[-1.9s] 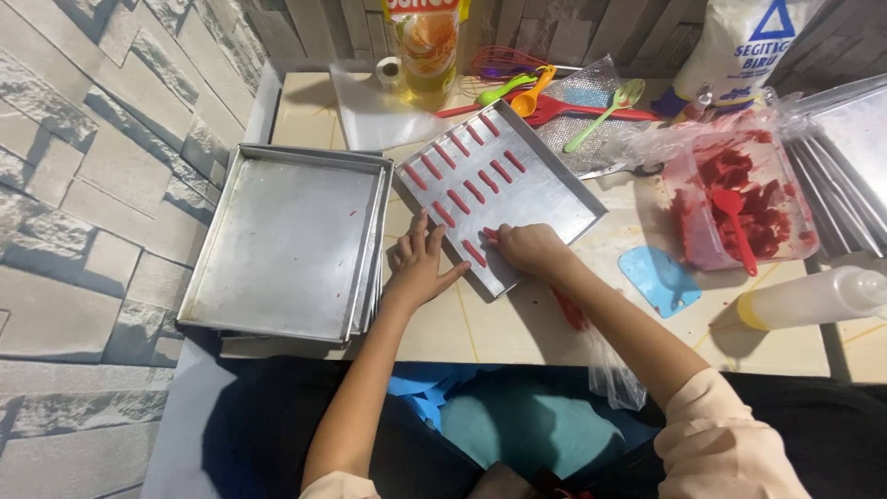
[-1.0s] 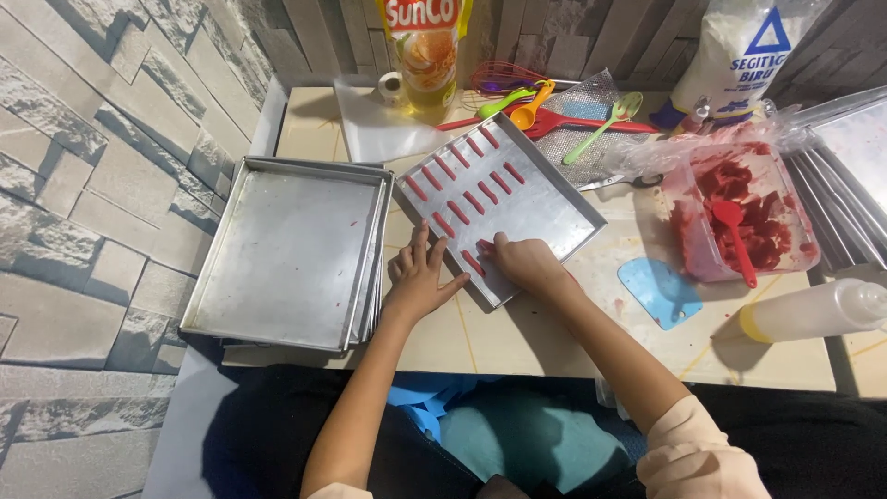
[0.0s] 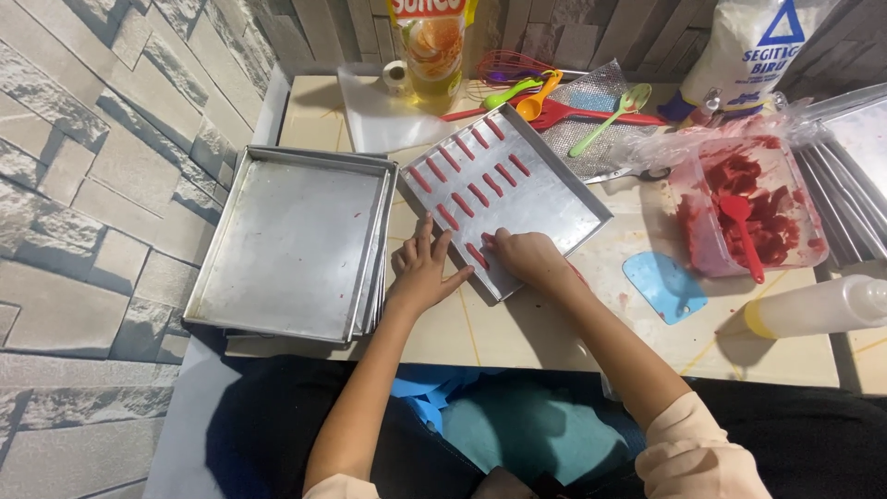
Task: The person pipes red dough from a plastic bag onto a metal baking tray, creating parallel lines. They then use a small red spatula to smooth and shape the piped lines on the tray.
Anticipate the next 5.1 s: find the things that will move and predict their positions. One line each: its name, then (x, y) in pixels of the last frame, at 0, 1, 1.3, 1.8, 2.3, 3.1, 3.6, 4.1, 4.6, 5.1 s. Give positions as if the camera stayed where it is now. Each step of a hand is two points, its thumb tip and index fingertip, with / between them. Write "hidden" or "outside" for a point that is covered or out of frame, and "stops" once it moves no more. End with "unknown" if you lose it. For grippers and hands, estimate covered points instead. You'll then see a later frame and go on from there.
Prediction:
plastic piping bag of red dough: (577, 286) (575, 316) (576, 315) (580, 313) (585, 311) (586, 310) (592, 295) (600, 285) (597, 279) (604, 283)
left hand: (473, 269)/(450, 235) (474, 269)/(450, 234) (473, 269)/(451, 234) (472, 269)/(451, 235) (473, 269)/(451, 234) (474, 270)/(451, 234) (475, 270)/(451, 236) (475, 269)/(451, 234) (476, 271)/(468, 233) (563, 361)/(567, 328)
right hand: (494, 248)/(506, 247) (492, 248)/(507, 249) (494, 253)/(507, 251) (500, 257)/(512, 254) (504, 260)/(515, 258) (509, 265)/(515, 265) (554, 233)/(556, 232) (597, 222)/(606, 223) (634, 231)/(642, 218) (641, 308)/(660, 259)

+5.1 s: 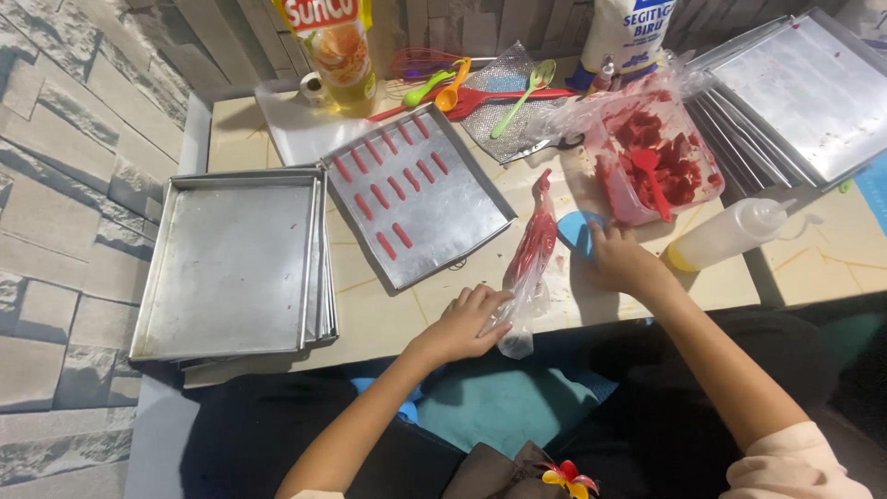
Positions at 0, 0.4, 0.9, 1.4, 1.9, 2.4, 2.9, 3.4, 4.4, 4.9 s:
plastic piping bag of red dough: (534, 249) (536, 249) (534, 255) (540, 263) (531, 261) (535, 260) (537, 262) (545, 259) (556, 231) (542, 237)
blue plastic dough scraper: (583, 233) (579, 211) (552, 230) (555, 238) (553, 233) (552, 228) (563, 232) (559, 234) (540, 239) (581, 218)
left hand: (509, 328)/(510, 298) (530, 305)/(521, 271) (508, 295)/(517, 283) (515, 300)/(524, 257) (487, 287)/(493, 274) (501, 285)/(503, 264) (508, 302)/(512, 309) (548, 292)/(533, 254) (516, 288)/(519, 286) (522, 278)/(506, 267)
right hand: (581, 268)/(589, 220) (573, 245)/(583, 225) (552, 222)/(547, 216) (550, 225)/(551, 227) (557, 227)/(557, 223) (566, 229)/(564, 228) (583, 250)/(583, 248) (577, 255)/(570, 242) (547, 247)/(542, 238) (572, 218)/(582, 200)

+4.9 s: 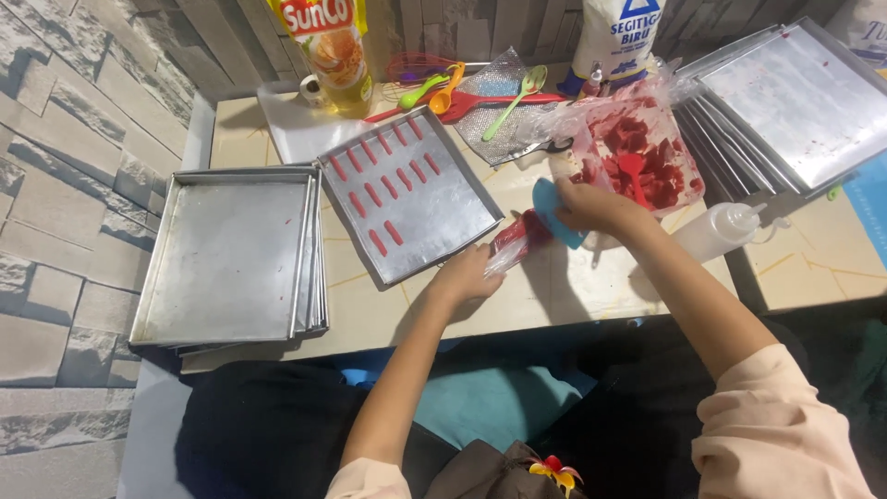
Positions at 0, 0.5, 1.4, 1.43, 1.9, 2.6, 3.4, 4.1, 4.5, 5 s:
blue plastic dough scraper: (554, 213) (507, 222) (511, 215) (510, 215) (547, 197) (531, 215) (519, 219) (528, 218) (533, 216) (543, 217)
left hand: (503, 272)/(490, 261) (500, 269)/(499, 268) (509, 283)/(509, 279) (509, 284)/(510, 279) (510, 282)/(496, 270) (503, 281)/(503, 281) (516, 287)/(515, 288) (514, 291)/(512, 287) (494, 294)/(492, 285) (526, 278)/(534, 242)
right hand: (556, 217)/(566, 199) (535, 223)/(529, 215) (527, 231)/(518, 217) (527, 229)/(518, 216) (550, 205)/(548, 183) (559, 221)/(553, 211) (539, 227)/(528, 222) (544, 232)/(533, 228) (552, 222)/(545, 216) (569, 208)/(568, 215)

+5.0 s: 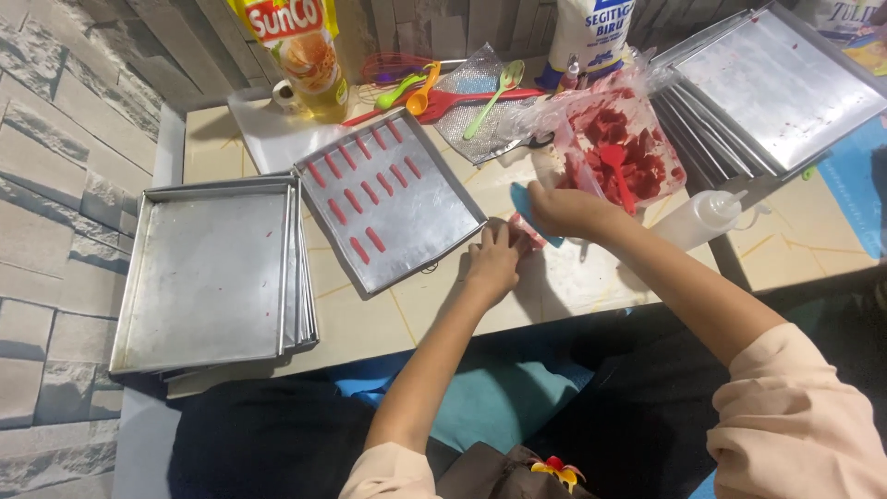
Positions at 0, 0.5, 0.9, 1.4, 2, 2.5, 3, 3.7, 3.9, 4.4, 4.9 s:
plastic piping bag of red dough: (527, 234) (528, 226) (522, 246) (527, 222) (528, 215) (521, 220) stops
blue plastic dough scraper: (531, 212) (498, 224) (533, 211) (501, 218) (504, 218) (522, 217) (508, 220) (515, 225) (522, 226) (529, 230) (543, 215)
left hand: (517, 275)/(523, 238) (513, 264)/(509, 263) (510, 280)/(514, 265) (510, 263)/(504, 248) (510, 267)/(507, 264) (513, 264)/(517, 239) (512, 266)/(514, 254) (511, 268)/(516, 261) (513, 271)/(519, 263) (518, 282)/(525, 271) (515, 280)/(524, 268)
right hand: (556, 202)/(555, 209) (531, 232)/(521, 225) (559, 202)/(564, 204) (531, 236)/(520, 224) (523, 237)/(513, 220) (561, 233)/(549, 218) (544, 229)/(522, 218) (528, 240)/(523, 230) (530, 242)/(525, 232) (536, 244)/(530, 235) (533, 231)/(530, 222)

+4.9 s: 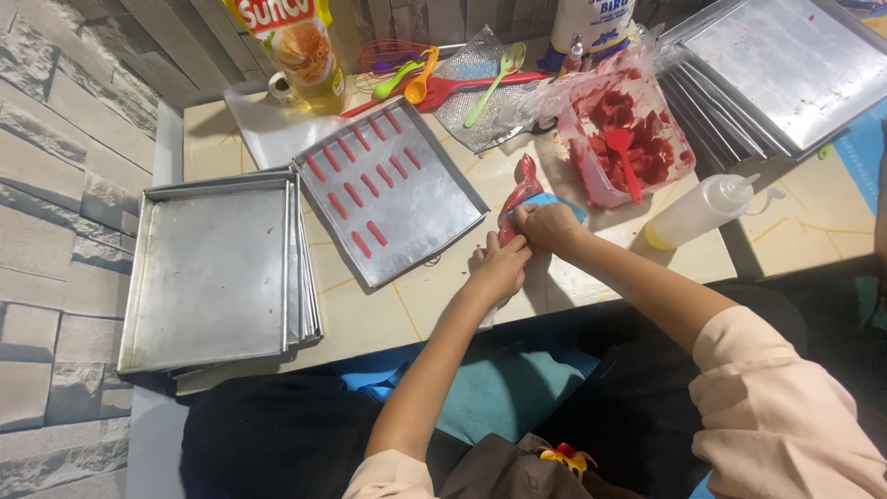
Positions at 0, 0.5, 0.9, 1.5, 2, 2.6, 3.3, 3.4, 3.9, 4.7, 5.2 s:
metal baking tray with red dough strips: (389, 191) (389, 191) (389, 191) (389, 191) (389, 191) (389, 191) (389, 191) (389, 191) (389, 191) (408, 190) (408, 186)
plastic piping bag of red dough: (517, 208) (528, 220) (526, 231) (512, 237) (518, 234) (518, 241) (517, 241) (517, 242) (519, 231) (519, 225) (513, 213)
blue plastic dough scraper: (546, 204) (531, 185) (522, 195) (507, 209) (512, 199) (511, 189) (507, 183) (507, 183) (549, 217) (569, 228) (569, 228)
left hand: (517, 271)/(527, 259) (514, 274)/(517, 269) (502, 281)/(503, 240) (487, 267)/(489, 273) (498, 276)/(500, 279) (500, 288)/(497, 286) (498, 292)/(497, 292) (499, 293)/(499, 294) (448, 290)/(441, 271) (422, 289)/(420, 283) (407, 273)/(406, 248)
right hand: (536, 220)/(533, 211) (562, 187)/(555, 184) (530, 209)/(524, 199) (525, 223)/(509, 208) (526, 212)/(511, 197) (524, 201)/(511, 186) (524, 195)/(510, 178) (527, 195)/(510, 178) (581, 227)/(545, 206) (522, 174)/(545, 166) (503, 150)/(510, 147)

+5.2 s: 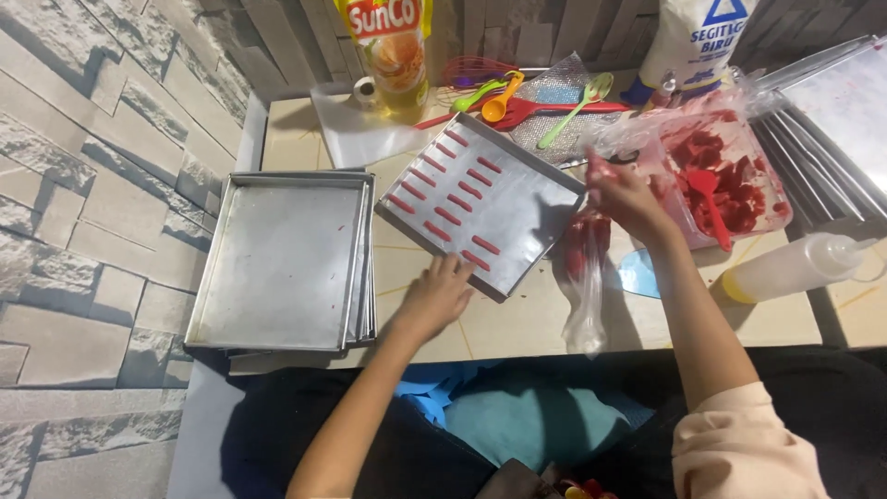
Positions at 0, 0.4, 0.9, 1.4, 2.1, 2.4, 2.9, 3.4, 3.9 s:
plastic piping bag of red dough: (588, 247) (570, 277) (560, 278) stops
left hand: (472, 293)/(473, 268) (459, 273)/(447, 255) stops
right hand: (587, 182)/(593, 179) (518, 245)/(522, 230) (499, 230)/(521, 229) (498, 232)/(520, 233) (497, 233)/(518, 235) (496, 234)/(519, 235) (501, 233)/(517, 235) (505, 235)/(519, 235) (515, 240)/(519, 234)

